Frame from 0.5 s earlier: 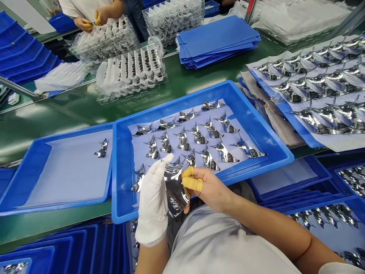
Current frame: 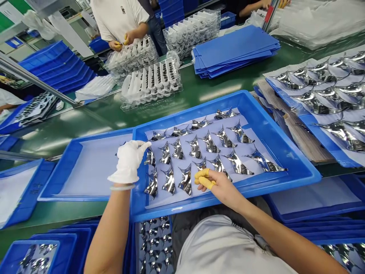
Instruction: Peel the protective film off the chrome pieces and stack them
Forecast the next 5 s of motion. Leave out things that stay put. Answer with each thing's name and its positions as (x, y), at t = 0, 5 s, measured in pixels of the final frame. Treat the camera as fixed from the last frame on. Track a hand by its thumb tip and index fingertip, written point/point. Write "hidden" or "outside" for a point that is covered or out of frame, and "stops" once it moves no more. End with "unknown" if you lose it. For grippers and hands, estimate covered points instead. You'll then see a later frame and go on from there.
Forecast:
chrome pointed piece: (158, 135) (193, 188)
left hand: (149, 143)/(145, 148) (184, 171)/(186, 170)
right hand: (200, 180)/(196, 180) (196, 188)/(202, 195)

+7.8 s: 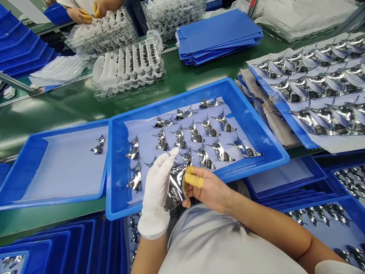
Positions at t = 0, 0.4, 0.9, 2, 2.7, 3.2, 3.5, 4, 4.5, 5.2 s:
chrome pointed piece: (176, 186) (174, 187) (175, 193) (176, 184) (175, 188) (174, 179) (136, 145) (146, 143) stops
chrome pointed piece: (161, 140) (161, 140) (161, 140) (161, 140) (161, 140) (161, 140) (161, 140) (161, 140) (161, 135) (173, 179)
left hand: (173, 157)/(174, 153) (171, 161)/(175, 149) (176, 161)/(187, 156) (164, 176)/(160, 166) (164, 166)/(165, 157) (160, 156)/(161, 158) (134, 128)/(131, 134) (147, 127)/(140, 134) (157, 126)/(155, 129) (154, 162)/(161, 154)
right hand: (184, 175)/(186, 184) (180, 182)/(182, 188) (176, 194)/(184, 195) (178, 191)/(186, 193) (180, 187)/(184, 191) (179, 174)/(179, 176) (184, 169)/(180, 170) (184, 171)/(180, 172) (186, 167)/(181, 169) (179, 181)/(180, 183)

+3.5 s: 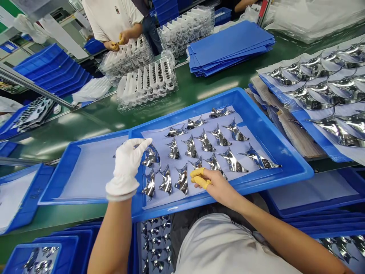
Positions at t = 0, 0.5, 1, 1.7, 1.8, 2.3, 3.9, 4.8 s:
chrome pointed piece: (151, 156) (159, 153) stops
chrome pointed piece: (173, 148) (173, 148) (173, 145) (184, 189) (184, 189) (178, 187) (183, 194) (182, 201)
left hand: (150, 140)/(147, 145) (160, 137)/(154, 144) (170, 137)/(167, 140) (167, 172)/(172, 164) (170, 177)/(173, 165) (166, 181)/(170, 172) unknown
right hand: (194, 179)/(191, 180) (195, 181)/(190, 182) (196, 177)/(191, 179) (189, 191)/(190, 193) (190, 193)/(188, 196) (188, 205)/(184, 211) (187, 187)/(192, 193) (180, 208)/(188, 205)

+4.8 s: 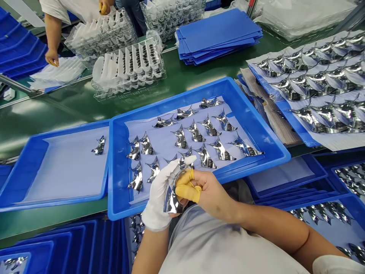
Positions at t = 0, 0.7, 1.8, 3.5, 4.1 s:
chrome pointed piece: (173, 190) (179, 180) (177, 181) (160, 143) hidden
chrome pointed piece: (164, 121) (164, 121) (164, 121) (156, 116) (175, 161)
left hand: (179, 161)/(192, 161) (168, 186)/(162, 169) (167, 158)/(169, 153) (153, 114)/(156, 111) (164, 147)/(165, 142)
right hand: (172, 197)/(181, 194) (182, 189)/(187, 191) (180, 177)/(187, 181) (189, 167)/(182, 167) (188, 163)/(183, 161)

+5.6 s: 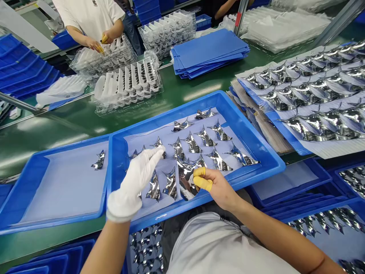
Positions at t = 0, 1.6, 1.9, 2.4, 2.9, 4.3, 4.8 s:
chrome pointed piece: (187, 180) (174, 206) (173, 203) (174, 209) (176, 199) (163, 189) (92, 189)
right hand: (191, 179)/(194, 182) (178, 190)/(184, 200) (176, 198)/(185, 203) (172, 214)/(182, 213) (180, 210)/(186, 208) (180, 184)/(176, 181) (183, 181)/(179, 182)

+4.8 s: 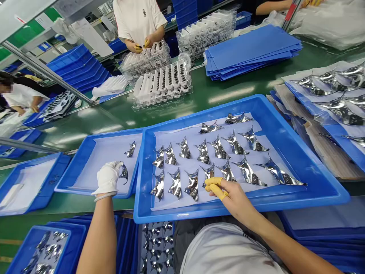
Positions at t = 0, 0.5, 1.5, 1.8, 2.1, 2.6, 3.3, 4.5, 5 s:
chrome pointed piece: (123, 173) (125, 174) (135, 180) (135, 180) (135, 180) (135, 180) (135, 180) hidden hidden
chrome pointed piece: (203, 151) (203, 151) (204, 198) (201, 200) (197, 195) (197, 197) (199, 197) hidden hidden
left hand: (124, 162)/(120, 164) (162, 136)/(161, 134) unknown
right hand: (210, 186)/(204, 186) (212, 186)/(205, 187) (215, 198)/(212, 199) (212, 208)/(213, 207) (214, 212)/(207, 210) (216, 213)/(208, 215) (216, 215)/(207, 215) outside unknown

